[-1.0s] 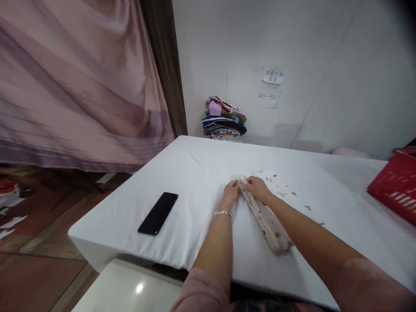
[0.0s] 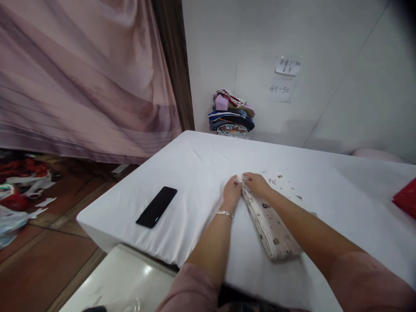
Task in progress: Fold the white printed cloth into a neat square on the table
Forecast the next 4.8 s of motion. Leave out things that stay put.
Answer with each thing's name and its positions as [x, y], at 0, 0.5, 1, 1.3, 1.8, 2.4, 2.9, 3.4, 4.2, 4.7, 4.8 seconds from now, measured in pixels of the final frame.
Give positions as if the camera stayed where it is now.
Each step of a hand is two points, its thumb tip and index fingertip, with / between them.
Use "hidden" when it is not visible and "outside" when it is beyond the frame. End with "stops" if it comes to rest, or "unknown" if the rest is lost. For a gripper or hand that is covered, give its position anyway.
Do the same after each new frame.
left hand: [240, 184]/[237, 176] [239, 185]/[239, 178] [242, 183]/[237, 177] [240, 184]/[238, 177] [240, 184]/[238, 177] [245, 184]/[245, 173] [255, 192]/[253, 183] [255, 191]/[248, 180] [250, 191]/[245, 180] [253, 191]/[247, 179] [257, 193]/[250, 181]
right hand: [247, 181]/[242, 176] [242, 178]/[240, 179] [248, 181]/[242, 174] [259, 188]/[257, 179] [244, 213]/[245, 196] [240, 242]/[237, 220] [248, 247]/[239, 229] [256, 184]/[252, 176] [267, 181]/[267, 172] [287, 191]/[292, 186] [291, 193]/[295, 190]

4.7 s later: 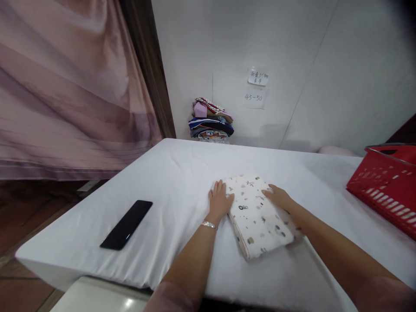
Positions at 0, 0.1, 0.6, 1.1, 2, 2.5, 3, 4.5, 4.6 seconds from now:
white printed cloth: [257, 211] [257, 211] [257, 211] [257, 211] [257, 211] [257, 211] [257, 211] [272, 220] [270, 218]
left hand: [232, 194]/[226, 184] [236, 196]/[230, 184] [238, 197]/[233, 185] [237, 197]/[232, 186] [235, 195]/[234, 187] [234, 193]/[233, 185] [252, 214]/[248, 204] [248, 205]/[248, 204] [237, 197]/[235, 192]
right hand: [264, 190]/[269, 185] [268, 192]/[272, 189] [252, 188]/[254, 177] [243, 186]/[245, 176] [244, 236]/[241, 217] [233, 253]/[236, 225] [238, 263]/[236, 226] [313, 241]/[306, 223] [312, 242]/[305, 223]

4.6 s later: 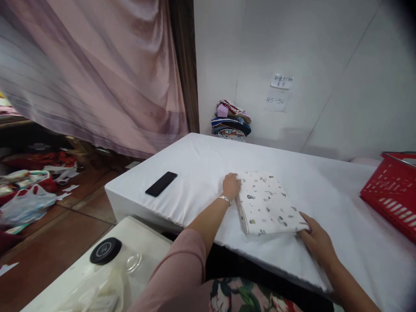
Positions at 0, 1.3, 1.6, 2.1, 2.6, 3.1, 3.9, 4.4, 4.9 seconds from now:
white printed cloth: [265, 201] [265, 200] [264, 200] [266, 201] [266, 201] [266, 202] [280, 203] stops
left hand: [239, 180]/[239, 177] [233, 173]/[233, 174] [237, 172]/[237, 168] [249, 183]/[246, 177] [248, 182]/[246, 176] [244, 185]/[237, 183] [265, 196]/[253, 190] [266, 193]/[256, 189] unknown
right hand: [300, 227]/[298, 213] [299, 226]/[297, 212] [298, 226]/[295, 211] [275, 201]/[275, 187] [285, 200]/[287, 194] [284, 200]/[285, 201] [289, 200]/[288, 192] [277, 228]/[269, 207] [282, 230]/[268, 212]

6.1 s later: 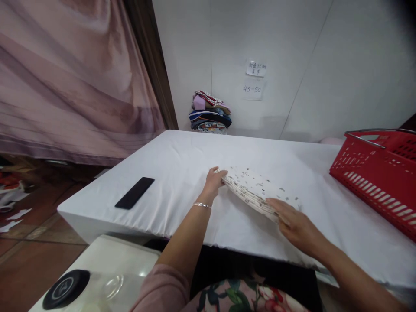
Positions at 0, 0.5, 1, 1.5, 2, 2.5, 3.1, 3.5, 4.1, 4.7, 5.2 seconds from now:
white printed cloth: [258, 192] [247, 195] [245, 194] [245, 197] [246, 198] [246, 197] [246, 199] [246, 198] [245, 195] stops
left hand: [227, 170]/[219, 166] [242, 149]/[235, 143] [238, 168]/[242, 164] [238, 167]/[245, 167] [239, 164]/[243, 165] [242, 160]/[244, 162] [244, 162]/[243, 161] [245, 162]/[243, 161] [247, 181]/[244, 171] [246, 181]/[243, 171] [215, 175]/[211, 170]
right hand: [284, 220]/[266, 200] [280, 192]/[273, 182] [274, 192]/[274, 191] [274, 192]/[274, 194] [273, 193]/[273, 194] [274, 191]/[275, 194] [275, 191]/[274, 190] [274, 191]/[271, 189] [275, 192]/[272, 188] [251, 182]/[254, 173] [252, 181]/[254, 173]

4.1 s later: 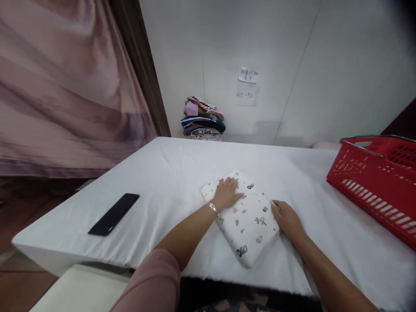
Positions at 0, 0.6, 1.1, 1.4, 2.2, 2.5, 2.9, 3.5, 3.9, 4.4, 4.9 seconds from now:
white printed cloth: [242, 213] [242, 213] [242, 213] [242, 213] [247, 217] [246, 217] [246, 217] [246, 217] [246, 216] [234, 209] [228, 209]
left hand: [243, 195]/[240, 183] [243, 194]/[240, 183] [208, 190]/[204, 183] [212, 204]/[203, 199] [220, 203]/[210, 197] [221, 202]/[207, 194] [220, 203]/[207, 194] [224, 210]/[220, 208] [226, 210]/[220, 205] [213, 192]/[206, 188] [215, 190]/[212, 178]
right hand: [274, 206]/[271, 201] [248, 195]/[250, 184] [249, 194]/[250, 184] [255, 193]/[258, 185] [260, 198]/[259, 204] [261, 198]/[259, 197] [260, 193]/[257, 191] [258, 193]/[258, 187] [258, 193]/[256, 188] [256, 203]/[258, 195] [251, 210]/[256, 198]

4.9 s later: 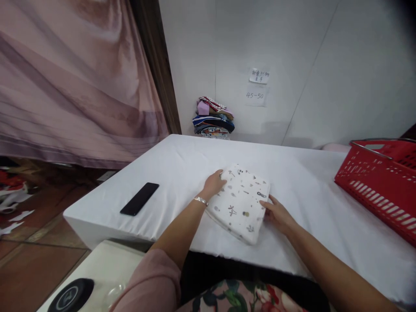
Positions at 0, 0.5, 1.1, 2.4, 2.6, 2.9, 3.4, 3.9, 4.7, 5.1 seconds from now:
white printed cloth: [239, 199] [236, 200] [234, 200] [228, 193] stops
left hand: [225, 183]/[223, 173] [222, 186]/[217, 184] [218, 186]/[211, 186] [249, 211]/[248, 204] [247, 213]/[248, 204] [245, 214]/[248, 204] [245, 215]/[247, 204] [267, 199]/[263, 196] [267, 196]/[264, 196] [269, 199]/[266, 199]
right hand: [259, 201]/[263, 192] [258, 203]/[260, 197] [273, 200]/[274, 193] [273, 192]/[272, 198] [271, 192]/[270, 197] [272, 192]/[272, 196] [275, 190]/[274, 202] [278, 191]/[272, 197] [274, 196]/[271, 193] [273, 193]/[270, 192]

